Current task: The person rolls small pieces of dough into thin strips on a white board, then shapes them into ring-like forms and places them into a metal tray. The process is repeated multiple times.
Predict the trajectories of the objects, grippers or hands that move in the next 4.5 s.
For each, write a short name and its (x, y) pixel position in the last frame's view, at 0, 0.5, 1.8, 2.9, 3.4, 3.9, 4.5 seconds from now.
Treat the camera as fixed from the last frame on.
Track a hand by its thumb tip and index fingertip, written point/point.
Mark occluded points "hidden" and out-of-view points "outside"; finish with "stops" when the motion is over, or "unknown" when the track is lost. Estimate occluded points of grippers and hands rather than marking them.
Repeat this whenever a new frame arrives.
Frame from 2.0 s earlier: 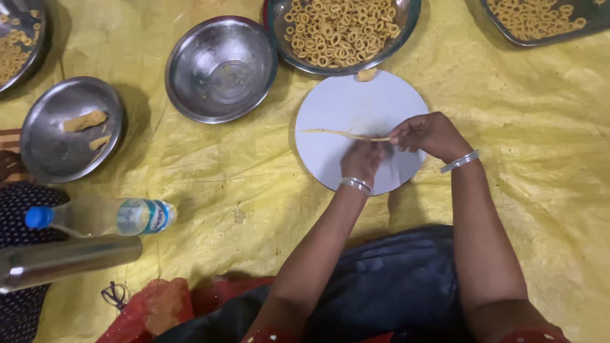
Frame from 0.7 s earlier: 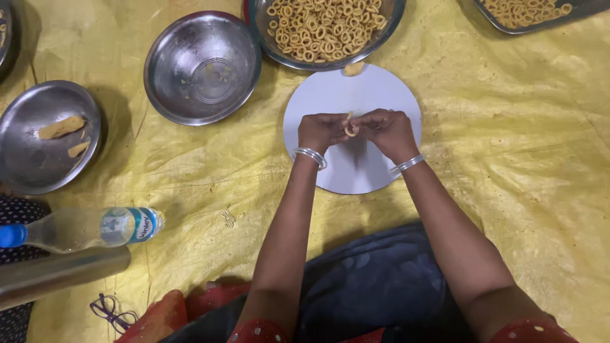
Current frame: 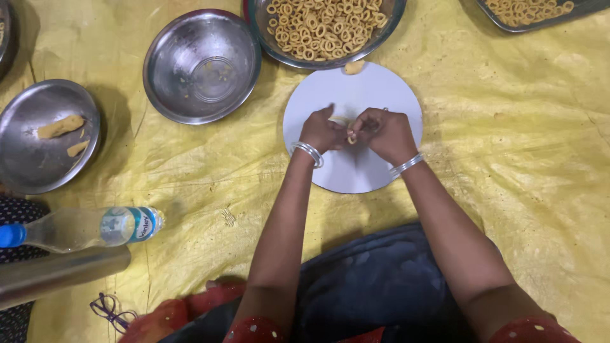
thin dough strip: (348, 131) (349, 132) (337, 127) (336, 125) (335, 125) (345, 130) (345, 121)
dough ring: hidden hidden (324, 47) (300, 113) (312, 86) hidden hidden
left hand: (348, 130)/(331, 105) (346, 132)/(325, 99) (326, 49)/(322, 41) (295, 108)/(289, 104) (307, 81)/(304, 83) (336, 135)/(338, 140) (343, 122)/(343, 115)
right hand: (354, 134)/(356, 128) (358, 136)/(350, 127) (355, 132)/(356, 125) (355, 130)/(354, 125) (354, 131)/(353, 125) (351, 130)/(352, 123) (361, 122)/(357, 115)

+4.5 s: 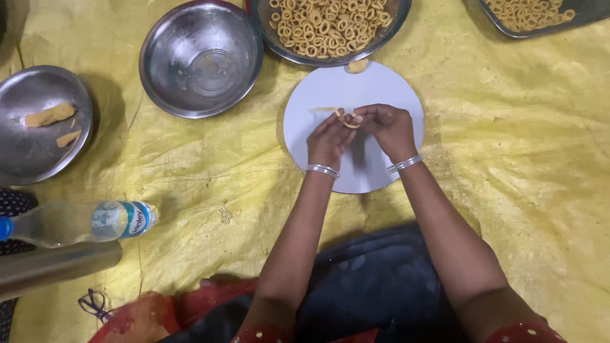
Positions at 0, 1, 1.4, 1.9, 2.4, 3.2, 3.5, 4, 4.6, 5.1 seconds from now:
thin dough strip: (343, 118) (350, 133) (348, 135) (353, 122) (354, 125) (354, 121) (355, 132) (356, 128) (354, 123) (349, 114)
dough ring: hidden hidden (350, 140) (345, 141) (331, 99) hidden hidden hidden hidden hidden
left hand: (341, 119)/(341, 112) (347, 124)/(345, 117) (346, 133)/(328, 102) (343, 138)/(334, 115) (332, 97)/(329, 90) (324, 83)/(322, 72) (341, 146)/(344, 144) (351, 127)/(356, 116) (354, 140)/(356, 137) (344, 114)/(346, 111)
right hand: (360, 120)/(357, 113) (352, 129)/(359, 120) (357, 134)/(347, 124) (362, 119)/(360, 115) (356, 121)/(357, 117) (371, 112)/(364, 105) (368, 117)/(368, 111) (359, 155)/(368, 136) (361, 125)/(359, 117) (365, 113)/(363, 106)

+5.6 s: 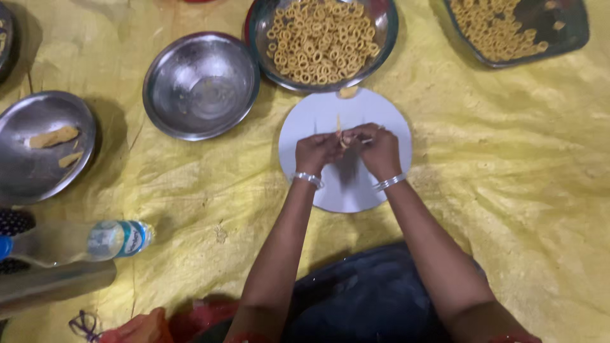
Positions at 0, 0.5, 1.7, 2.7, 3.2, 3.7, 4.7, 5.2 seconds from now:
thin dough strip: (341, 138) (346, 139) (335, 137) (338, 136) (345, 137) (344, 142) (361, 135) (360, 136)
left hand: (338, 132)/(340, 136) (341, 136)/(340, 137) (335, 131)/(329, 121) (337, 132)/(335, 128) (342, 137)/(340, 130) (341, 145)/(336, 122) (332, 145)/(335, 135) (334, 150)/(335, 137)
right hand: (348, 140)/(348, 133) (350, 139)/(350, 132) (351, 143)/(350, 136) (351, 139)/(349, 131) (351, 139)/(353, 127) (352, 142)/(351, 133) (362, 136)/(360, 131) (360, 137)/(359, 131)

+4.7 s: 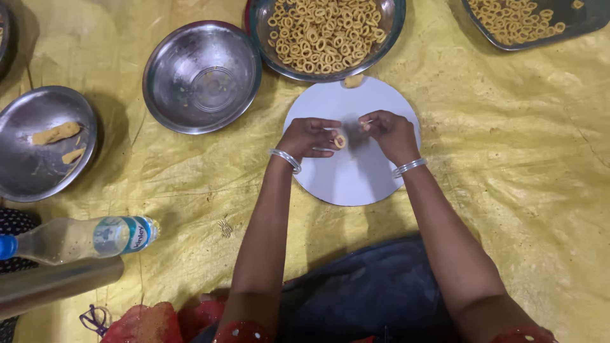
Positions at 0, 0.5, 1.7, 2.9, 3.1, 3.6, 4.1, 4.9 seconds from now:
thin dough strip: (365, 125) (364, 126) (370, 141) hidden hidden hidden hidden hidden
left hand: (335, 136)/(337, 126) (337, 141)/(338, 128) (318, 131)/(324, 110) (322, 133)/(328, 114) (323, 133)/(328, 113) (323, 133)/(328, 114) stops
right hand: (365, 126)/(364, 121) (364, 127)/(363, 121) (378, 135)/(382, 115) (334, 157)/(360, 119) (330, 176)/(357, 139) (329, 182)/(353, 143) (340, 171)/(362, 136) (331, 166)/(352, 121)

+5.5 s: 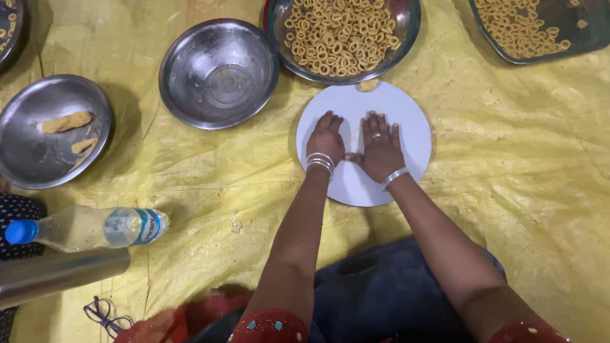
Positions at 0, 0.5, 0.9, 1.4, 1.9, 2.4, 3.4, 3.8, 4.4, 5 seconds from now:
thin dough strip: hidden (371, 141) (360, 135) (355, 135) (362, 140) (362, 146) (356, 148) hidden hidden hidden
left hand: (336, 136)/(340, 119) (335, 137)/(341, 120) (344, 152)/(346, 143) (348, 131)/(349, 126) (354, 134)/(356, 137) (358, 144)/(354, 127) (353, 143)/(355, 128) (345, 67)/(344, 66) (374, 95)/(380, 87) (384, 100)/(357, 68)
right hand: (343, 157)/(367, 117) (392, 135)/(376, 126) (365, 131)/(367, 127) (366, 132)/(365, 126) (367, 134)/(366, 131) (370, 130)/(365, 126) (378, 132)/(375, 119) (383, 134)/(382, 123) (388, 128)/(387, 119) (397, 141)/(398, 126)

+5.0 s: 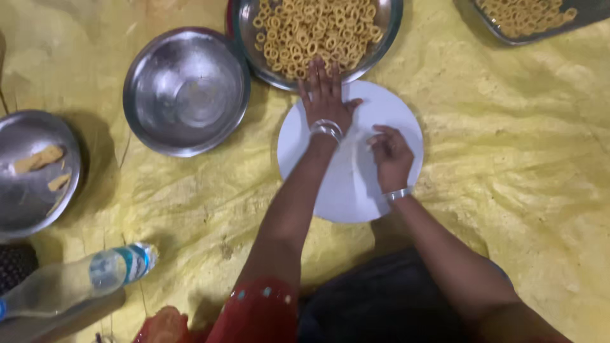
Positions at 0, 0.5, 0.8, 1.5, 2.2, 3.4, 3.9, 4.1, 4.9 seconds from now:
small dough lump: hidden (333, 159) hidden hidden (346, 179) (353, 164) (339, 160) (344, 148) (341, 165)
left hand: (360, 100)/(328, 67) (364, 190)/(337, 154) (372, 98)/(353, 61) (365, 146)/(348, 107) (366, 198)/(356, 160) (344, 163)/(338, 135) (329, 152)/(333, 149) (331, 135)/(336, 132) (326, 108)/(331, 91)
right hand: (377, 145)/(377, 129) (384, 138)/(402, 120) (393, 136)/(418, 119) (396, 138)/(423, 121) (399, 134)/(421, 118) (370, 147)/(373, 126) (348, 158)/(346, 154) (354, 150)/(350, 144) (345, 158)/(343, 145)

